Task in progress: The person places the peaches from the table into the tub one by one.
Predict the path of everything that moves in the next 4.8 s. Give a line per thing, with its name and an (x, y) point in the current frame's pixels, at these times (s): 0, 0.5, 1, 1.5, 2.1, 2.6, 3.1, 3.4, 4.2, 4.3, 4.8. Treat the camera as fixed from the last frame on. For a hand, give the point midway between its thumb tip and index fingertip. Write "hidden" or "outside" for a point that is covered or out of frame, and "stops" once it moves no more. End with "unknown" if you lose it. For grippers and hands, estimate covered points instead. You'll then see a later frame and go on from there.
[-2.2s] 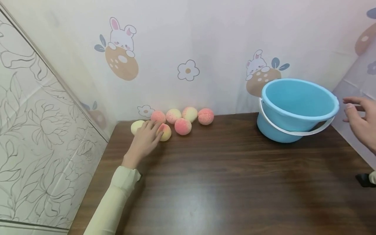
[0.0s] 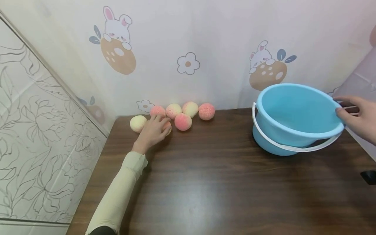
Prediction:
light blue plastic bucket with white handle: (297, 119) (293, 128) (290, 132) (280, 134) (280, 134) (274, 136) (264, 140) stops
yellow peach with a red blush: (164, 128) (164, 128) (164, 128) (164, 128) (164, 128) (164, 128) (164, 128) (164, 128) (176, 116) (179, 114) (192, 104)
left hand: (175, 123) (175, 124) (175, 125) (175, 126) (175, 126) (175, 126) (175, 127) (175, 126) (190, 114) (192, 113) (208, 103)
right hand: (347, 102) (343, 115) (343, 124) (339, 131) (325, 114) (316, 121) (309, 125) stops

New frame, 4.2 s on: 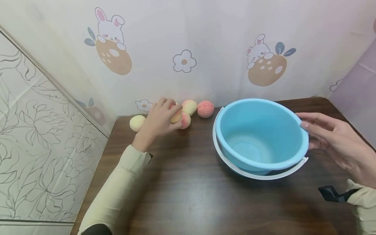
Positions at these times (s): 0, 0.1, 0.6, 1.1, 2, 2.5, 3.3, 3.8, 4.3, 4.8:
yellow peach with a red blush: (173, 115) (176, 113) (188, 102) (215, 95) (261, 114) (258, 127) (241, 140) (244, 143) stops
left hand: (186, 113) (189, 111) (203, 101) (230, 96) (276, 119) (273, 134) (259, 144) (260, 145) (264, 137) (258, 117)

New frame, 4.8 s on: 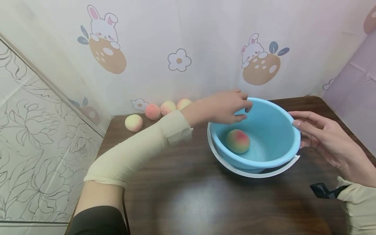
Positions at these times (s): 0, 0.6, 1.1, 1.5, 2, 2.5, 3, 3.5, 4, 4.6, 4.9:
pink and pale yellow peach: (178, 119) (178, 119) (178, 119) (178, 119) (178, 119) (178, 119) (178, 123) (179, 125) stops
left hand: (252, 116) (228, 98) (211, 102) (200, 106) (190, 112) (189, 116) (186, 120) (190, 123) (191, 125) (193, 126) (195, 124)

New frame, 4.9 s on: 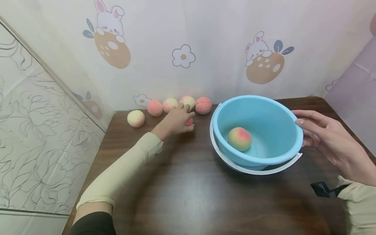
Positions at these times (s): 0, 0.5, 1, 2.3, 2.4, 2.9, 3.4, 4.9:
pink and pale yellow peach: (185, 121) (188, 115) (194, 109) (213, 97) (216, 97) (232, 104) (246, 116) hidden
left hand: (197, 121) (200, 116) (205, 109) (225, 94) (229, 95) (244, 103) (259, 118) (254, 150)

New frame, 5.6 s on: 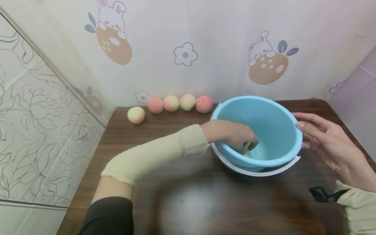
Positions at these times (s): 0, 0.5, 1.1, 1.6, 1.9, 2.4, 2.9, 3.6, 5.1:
left hand: (253, 152) (259, 135) (255, 116) (246, 99) (239, 90) (229, 85) (225, 89) (220, 98) (223, 108)

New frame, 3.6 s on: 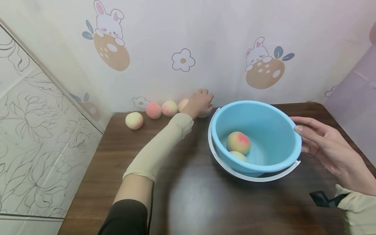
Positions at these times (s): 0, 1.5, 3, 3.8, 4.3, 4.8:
deep pink peach: (203, 110) (205, 112) (209, 107) (210, 101) (212, 97) (222, 101)
left hand: (218, 102) (221, 112) (222, 103) (223, 95) (226, 90) (235, 91)

